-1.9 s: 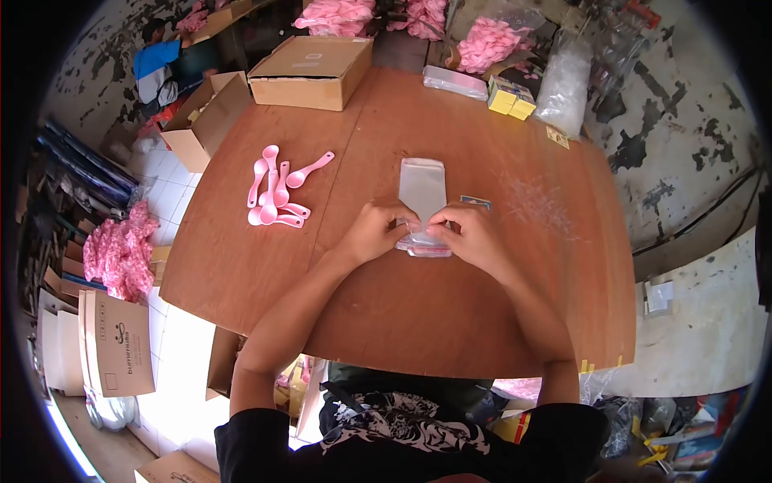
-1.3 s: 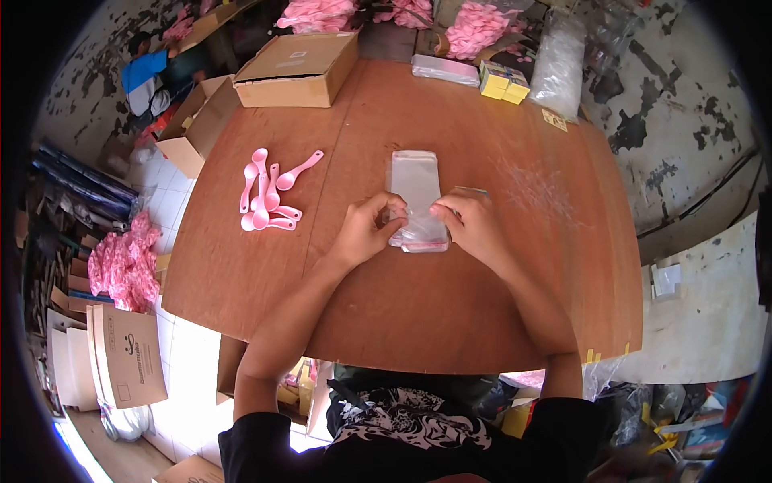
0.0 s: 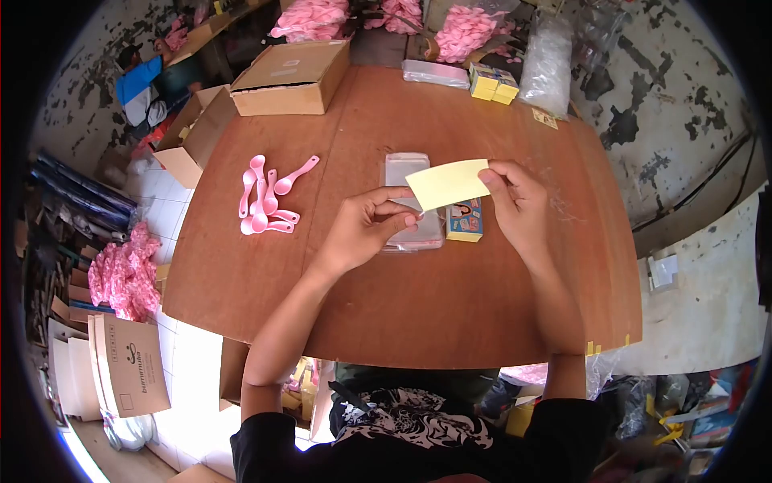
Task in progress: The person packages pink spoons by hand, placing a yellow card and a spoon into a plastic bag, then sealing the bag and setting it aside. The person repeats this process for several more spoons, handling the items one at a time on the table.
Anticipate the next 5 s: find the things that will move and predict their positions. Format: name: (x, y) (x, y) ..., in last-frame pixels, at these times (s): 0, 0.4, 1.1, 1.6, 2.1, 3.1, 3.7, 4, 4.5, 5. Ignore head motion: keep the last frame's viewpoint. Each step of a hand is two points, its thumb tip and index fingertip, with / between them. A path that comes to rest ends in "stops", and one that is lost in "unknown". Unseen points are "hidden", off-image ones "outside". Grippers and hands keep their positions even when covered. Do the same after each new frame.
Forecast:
clear plastic bag: (408, 223) (412, 234) (386, 269) (361, 266) (413, 270) (318, 301) (356, 284) (380, 284) (391, 279) (398, 277)
yellow card: (449, 184) (431, 220) (388, 273) (359, 272) (409, 273) (322, 323) (358, 306) (380, 303) (390, 301) (399, 296)
pink plastic spoon: (296, 175) (296, 175) (296, 175) (296, 175) (307, 169) (332, 175) (382, 194) (394, 212) (401, 264) (408, 270)
pink plastic spoon: (270, 193) (270, 193) (270, 193) (270, 193) (296, 198) (330, 196) stops
pink plastic spoon: (259, 206) (259, 206) (259, 206) (259, 206) (283, 211) (317, 209) stops
pink plastic spoon: (268, 226) (268, 226) (268, 226) (268, 226) (289, 231) (310, 241) stops
pink plastic spoon: (279, 214) (279, 214) (279, 214) (293, 218) (304, 221) (331, 231) stops
left hand: (410, 216)/(412, 190) (424, 219)/(427, 199) (398, 233)/(407, 231) (313, 183)/(315, 174) (290, 158)/(291, 150) (323, 278)/(318, 264) (368, 263)/(365, 246) (395, 258)/(390, 243) (382, 240)/(402, 248) (390, 252)/(394, 238)
right hand: (482, 171)/(482, 170) (452, 202)/(451, 194) (410, 261)/(401, 241) (399, 243)/(374, 242) (449, 253)/(428, 246) (325, 160)/(330, 155) (381, 183)/(398, 133) (396, 208)/(409, 154) (403, 236)/(403, 221) (407, 242)/(408, 233)

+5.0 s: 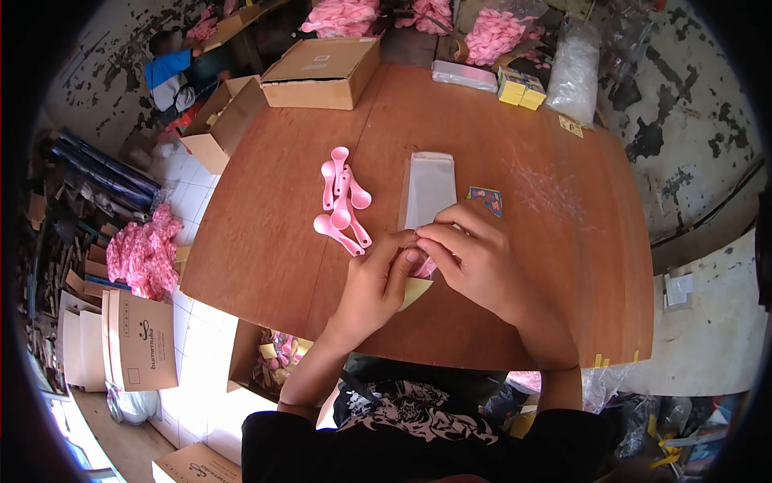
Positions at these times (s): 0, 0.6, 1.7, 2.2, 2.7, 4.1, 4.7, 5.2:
clear plastic bag: (416, 273) (423, 279) (412, 281) (413, 286) (417, 239) (401, 274) (397, 286) (394, 286)
yellow card: (415, 291) (419, 296) (412, 285) (413, 293) (415, 252) (402, 291) (396, 292) (394, 290)
pink plastic spoon: (426, 267) (439, 263) hidden hidden (435, 234) (414, 260) stops
thin adhesive backing strip: (416, 235) (510, 217) hidden hidden hidden hidden hidden hidden
left hand: (410, 248)/(415, 235) (401, 257)/(415, 238) (410, 248)/(419, 219) (411, 252)/(422, 222) (389, 254)/(353, 203) (380, 254)/(382, 247) (371, 262)/(382, 254) (380, 268)/(381, 248)
right hand: (427, 239)/(429, 231) (545, 197)/(543, 197) (425, 275)/(422, 264) (426, 282)/(419, 272) (439, 233)/(432, 227) (422, 252)/(415, 245) (427, 258)/(412, 259) (412, 279)/(413, 262)

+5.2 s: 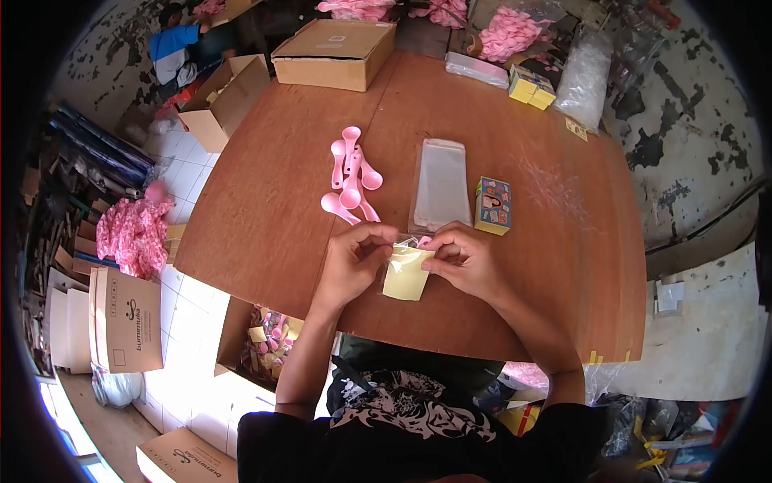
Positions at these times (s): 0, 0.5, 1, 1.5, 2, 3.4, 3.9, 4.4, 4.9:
clear plastic bag: (407, 268) (305, 362) hidden hidden hidden hidden hidden hidden hidden
yellow card: (407, 273) (307, 367) hidden hidden hidden hidden hidden hidden hidden
clear plastic bag: hidden (439, 182) (439, 177) (432, 248) (396, 249) (408, 266) (409, 271) (422, 256) (346, 279)
yellow card: hidden (492, 198) (492, 198) (492, 198) (493, 203) (434, 249) (428, 256) (387, 281) (347, 304)
left hand: (394, 249)/(396, 229) (316, 367)/(313, 339) (325, 355)/(327, 327) (426, 258)/(431, 247) (395, 225)/(393, 204) (422, 263)/(427, 222) (430, 258)/(432, 218) (440, 241)/(450, 224) (363, 275)/(358, 244)
right hand: (425, 263)/(428, 246) (435, 239)/(435, 230) (421, 227)/(423, 217) (481, 220)/(484, 209) (501, 227)/(500, 217) (458, 232)/(459, 229) (451, 243)/(454, 234) (430, 264)/(426, 249) (369, 183)/(365, 172)

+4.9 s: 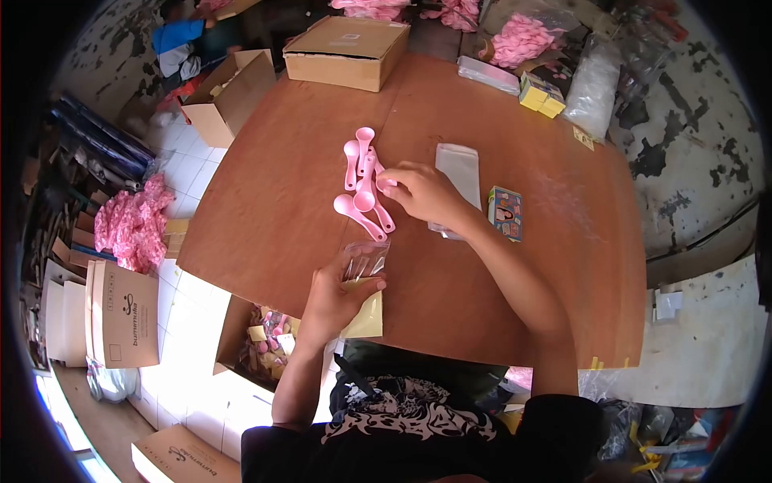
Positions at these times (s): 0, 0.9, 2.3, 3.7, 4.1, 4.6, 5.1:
pink plastic spoon: (381, 174) (418, 168) (437, 241) (459, 222) (443, 226) (439, 234) (434, 255)
clear plastic bag: (364, 285) (377, 275) (420, 270) (431, 270) (419, 271) (416, 276) (424, 268)
yellow card: (364, 309) (376, 302) (421, 291) (429, 296) (418, 296) (414, 297) (423, 285)
left hand: (380, 281)/(376, 248) (400, 269)/(397, 232) (415, 227)/(428, 222) (423, 232)/(432, 222) (407, 221)/(429, 223) (411, 221)/(428, 227) (416, 228)/(428, 227)
right hand: (387, 187)/(383, 175) (420, 164)/(423, 124) (433, 235)/(443, 203) (460, 207)/(475, 178) (450, 206)/(458, 176) (443, 220)/(451, 184) (441, 242)/(440, 233)

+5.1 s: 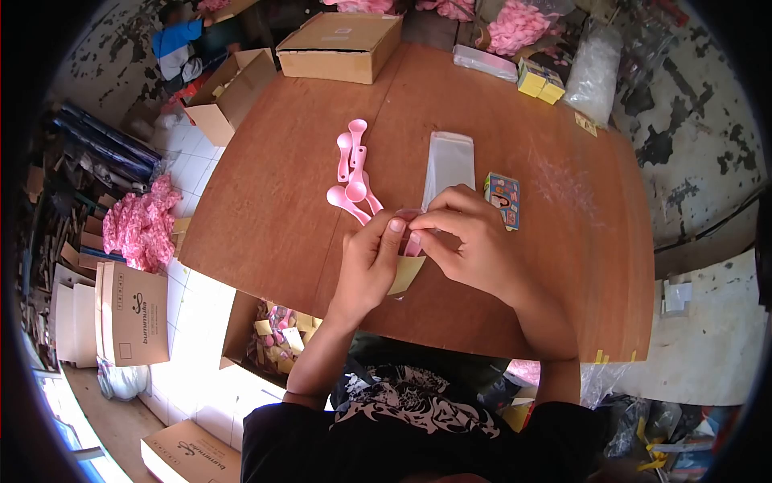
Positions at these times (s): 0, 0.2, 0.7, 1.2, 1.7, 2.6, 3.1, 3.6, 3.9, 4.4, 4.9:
pink plastic spoon: (413, 242) (413, 261) (432, 286) (437, 267) (434, 257) (430, 244) (430, 246) (428, 245) (389, 293) hidden hidden
clear plastic bag: (407, 256) (406, 269) (423, 289) (425, 268) (450, 243) (415, 262) (416, 272) (411, 270) (371, 318) hidden hidden
yellow card: (405, 273) (405, 285) (417, 297) (419, 292) (418, 285) (416, 276) (414, 276) (411, 273) (370, 321) hidden hidden
thin adhesive backing strip: hidden (411, 225) (435, 236) (565, 182) hidden hidden hidden hidden hidden hidden hidden
left hand: (397, 215)/(412, 214) (407, 231)/(417, 225) (414, 271)/(429, 258) (399, 248)/(413, 211) (429, 272)/(399, 181) (401, 239)/(405, 233) (392, 246)/(405, 241) (399, 260)/(399, 238) (360, 325)/(360, 282) (257, 308)/(243, 288) (428, 244)/(442, 222)
right hand: (423, 229)/(420, 219) (422, 234)/(423, 226) (450, 239)/(450, 236) (569, 174)/(572, 166) (459, 231)/(460, 225) (440, 242)/(434, 235) (445, 246)/(435, 246) (429, 269)/(431, 248) (422, 275)/(421, 259) (459, 207)/(460, 203) (466, 198)/(464, 196)

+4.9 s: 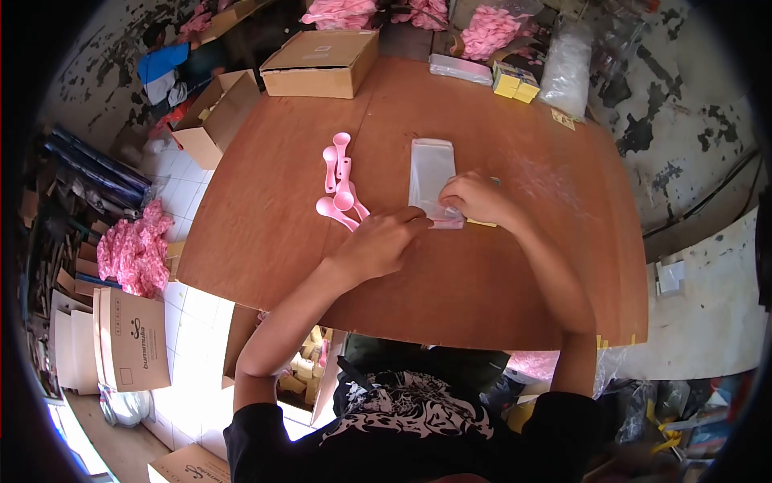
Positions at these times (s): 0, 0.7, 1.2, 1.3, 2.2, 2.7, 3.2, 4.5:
pink plastic spoon: (345, 186) (345, 186) (345, 186) (345, 186) (345, 186) (345, 186) (345, 186) (406, 196)
clear plastic bag: (434, 187) (410, 216) (387, 226) (391, 233) (407, 253) (410, 263) (347, 278) (389, 255)
yellow card: (493, 184) (487, 191) (487, 180) (487, 187) (417, 231) (390, 260) (313, 295) (373, 259)
left hand: (414, 242)/(426, 221) (411, 216)/(410, 209) (389, 209)/(385, 193) (398, 217)/(394, 199) (424, 250)/(427, 233) (424, 235)/(432, 222) (361, 270)/(354, 232) (396, 247)/(383, 204)
right hand: (448, 198)/(446, 196) (476, 212)/(476, 203) (514, 188)/(513, 183) (520, 181)/(515, 179) (451, 219)/(453, 212) (433, 253)/(424, 240) (370, 225)/(360, 221) (414, 178)/(424, 148)

